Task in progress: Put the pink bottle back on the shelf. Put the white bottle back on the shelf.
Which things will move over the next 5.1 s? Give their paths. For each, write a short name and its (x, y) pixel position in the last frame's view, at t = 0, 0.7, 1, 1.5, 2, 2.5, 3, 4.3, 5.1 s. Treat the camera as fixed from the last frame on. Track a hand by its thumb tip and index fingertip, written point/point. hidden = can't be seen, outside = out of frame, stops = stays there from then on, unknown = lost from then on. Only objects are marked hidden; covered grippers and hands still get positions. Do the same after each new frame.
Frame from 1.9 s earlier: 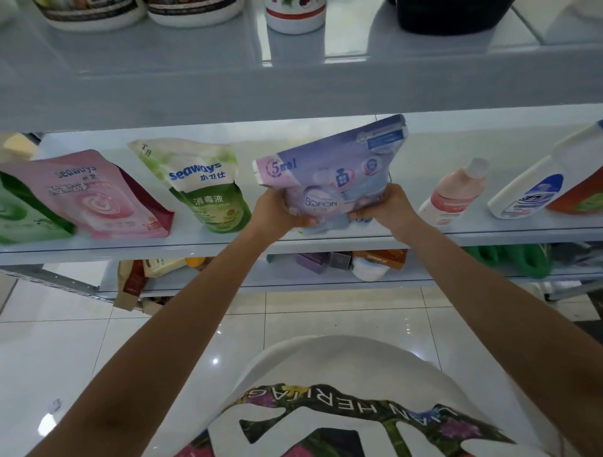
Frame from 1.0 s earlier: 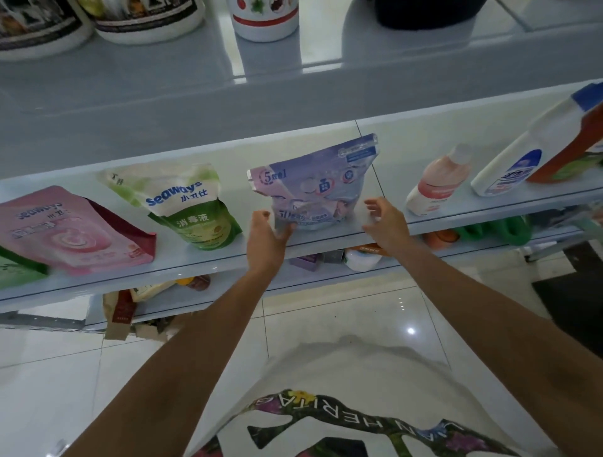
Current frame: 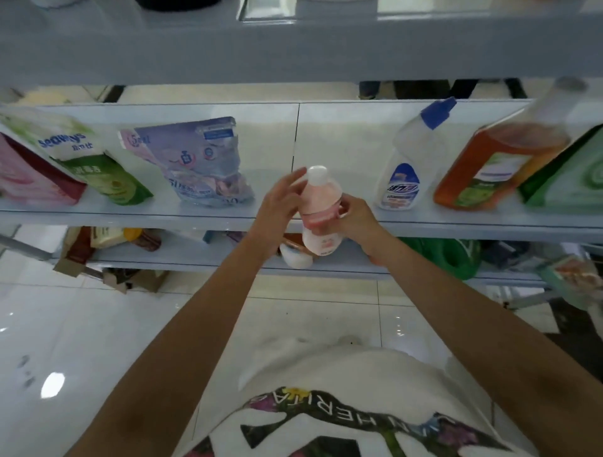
small pink bottle: (321, 209) (335, 217) (335, 206) (330, 199) (319, 193) (322, 198) (337, 174) (319, 179) (318, 174)
white bottle with blue angled cap: (410, 162) (410, 162) (410, 162) (410, 162) (410, 162) (410, 162) (410, 162) (404, 176) (389, 219)
left hand: (306, 195)/(309, 178) (348, 160)/(347, 157) (348, 132)/(339, 134) (336, 121)/(324, 122) (317, 141)/(305, 137) (312, 146)/(307, 144) (350, 182)/(346, 142) (320, 198)/(313, 164) (382, 195)/(387, 171)
right hand: (310, 226)/(320, 203) (308, 227)/(329, 209) (311, 233)/(315, 196) (309, 218)/(315, 187) (296, 205)/(329, 183) (332, 185)/(316, 201) (330, 209)/(347, 185) (386, 202)/(411, 178) (380, 254)/(406, 220)

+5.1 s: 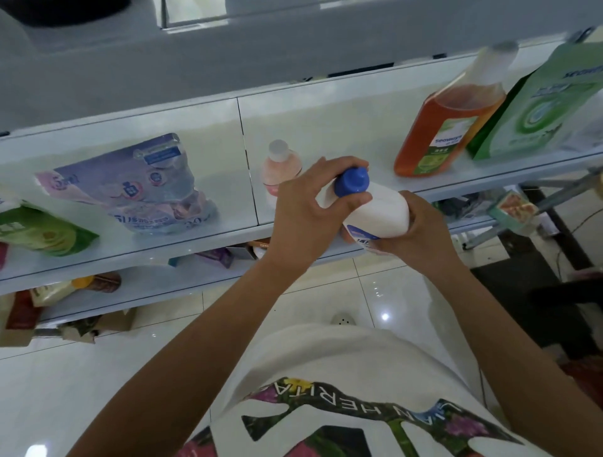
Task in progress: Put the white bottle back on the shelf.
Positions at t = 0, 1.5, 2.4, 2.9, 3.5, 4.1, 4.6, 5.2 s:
white bottle with blue angled cap: (369, 209) (359, 192) (400, 192) (398, 191) (392, 171) (378, 170) (376, 183) (372, 149)
left hand: (362, 190)/(361, 164) (379, 151)/(368, 116) (381, 152)/(384, 166) (384, 127)/(379, 165) (367, 145)/(377, 152) (360, 155)/(358, 156) (368, 201)/(356, 175) (374, 171)/(349, 141)
right hand: (365, 242)/(381, 203) (321, 229)/(352, 174) (392, 172)/(372, 184) (392, 166)/(373, 195) (402, 195)/(376, 183) (396, 177)/(382, 177) (378, 245)/(373, 202) (366, 183)/(377, 154)

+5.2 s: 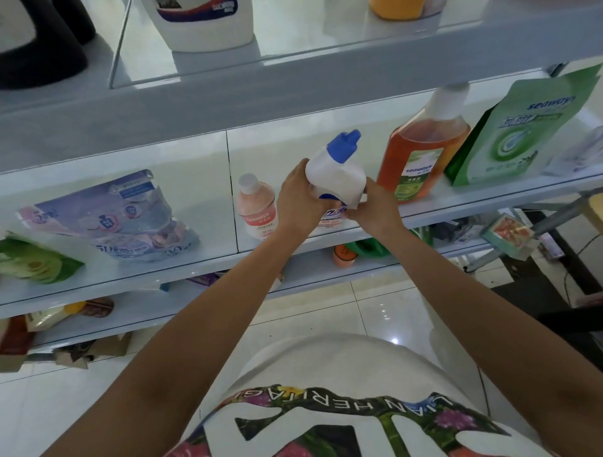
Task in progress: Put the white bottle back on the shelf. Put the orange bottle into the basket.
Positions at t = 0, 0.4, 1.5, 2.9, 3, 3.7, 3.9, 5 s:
white bottle with blue angled cap: (334, 182) (330, 178) (334, 175) (375, 163) stops
orange liquid bottle with white cap: (424, 149) (424, 149) (419, 155) (468, 180) (463, 180) (453, 190) (450, 195) (448, 187)
left hand: (342, 201)/(318, 172) (334, 192)/(313, 165) (335, 192)/(317, 168) (478, 187)/(472, 153) (482, 174)/(455, 156) (476, 194)/(453, 170) (480, 189)/(439, 165) (454, 215)/(459, 166)
right hand: (339, 212)/(350, 184) (338, 216)/(348, 190) (418, 162)/(438, 123) (453, 210)/(444, 169) (450, 209)/(440, 167) (436, 217)/(426, 175) (434, 221)/(423, 179) (434, 215)/(422, 174)

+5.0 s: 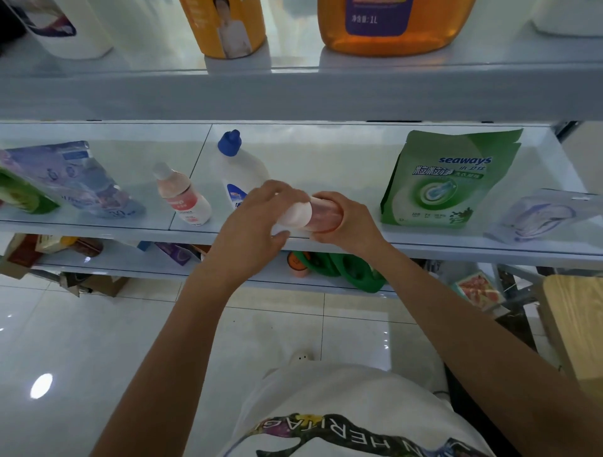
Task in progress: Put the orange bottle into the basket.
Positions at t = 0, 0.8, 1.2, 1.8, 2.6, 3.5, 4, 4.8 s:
orange liquid bottle with white cap: (316, 216) (318, 208) (323, 205) (326, 202) (353, 237) (368, 253) (356, 255) (375, 230)
left hand: (295, 241)/(304, 197) (256, 192)/(261, 198) (294, 211)/(301, 169) (313, 200)/(307, 148) (358, 192)/(354, 156) (371, 218)/(391, 184) (359, 238)/(398, 206) (396, 175)/(345, 151)
right hand: (309, 240)/(313, 199) (317, 236)/(320, 196) (318, 230)/(321, 190) (318, 226)/(325, 188) (337, 249)/(364, 213) (352, 273)/(387, 232) (354, 287)/(366, 235) (351, 246)/(386, 212)

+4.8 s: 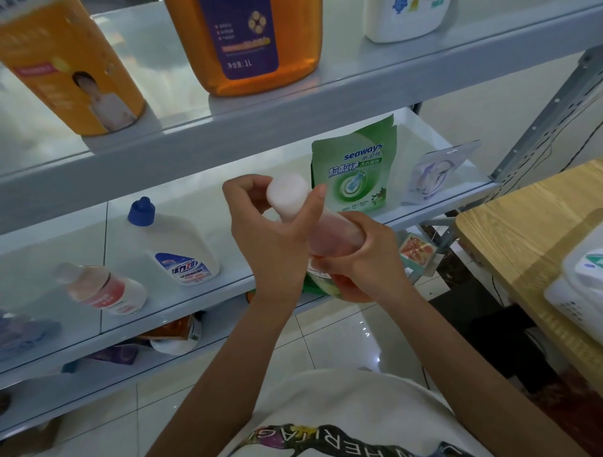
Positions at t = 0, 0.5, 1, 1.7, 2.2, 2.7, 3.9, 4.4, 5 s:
orange liquid bottle with white cap: (325, 240) (337, 242) (350, 237) (355, 239) (357, 244) (385, 250) outside outside outside
left hand: (323, 186)/(270, 182) (330, 198)/(316, 155) (333, 196)/(285, 114) (337, 195)/(321, 157) (344, 210)/(312, 142) (385, 215)/(383, 154) outside outside outside
right hand: (309, 263)/(326, 220) (322, 264)/(340, 218) (333, 261)/(346, 211) (336, 260)/(354, 212) (338, 266)/(359, 220) (357, 278)/(366, 231) outside outside outside

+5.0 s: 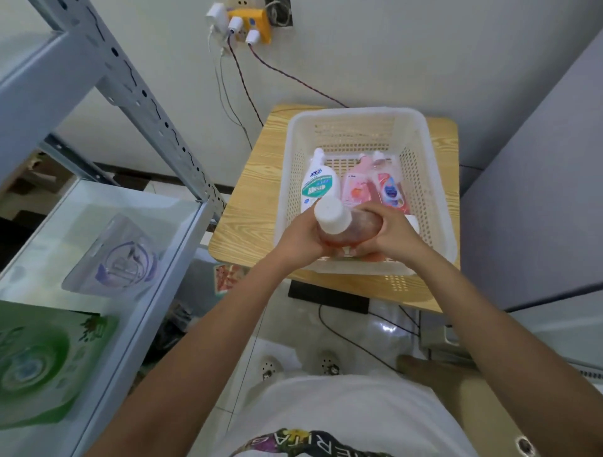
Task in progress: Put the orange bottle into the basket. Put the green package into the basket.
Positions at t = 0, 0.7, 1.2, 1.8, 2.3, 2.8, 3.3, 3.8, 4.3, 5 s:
orange liquid bottle with white cap: (351, 229) (322, 235) (345, 237) (338, 265) outside stops
green Seaways laundry pod pouch: (42, 361) (42, 361) (42, 361) (42, 361) (42, 361) (6, 361) (36, 379) (39, 443) outside outside
left hand: (345, 256)/(338, 215) (302, 245)/(302, 230) (312, 258)/(306, 258) (296, 294)/(294, 251) (127, 431)/(73, 421) outside outside outside outside outside
right hand: (350, 256)/(350, 216) (336, 250)/(337, 221) (343, 246)/(353, 233) (331, 245)/(340, 230) (172, 364)/(182, 322) (44, 375)/(21, 335) (45, 361)/(32, 351) (3, 442)/outside outside outside

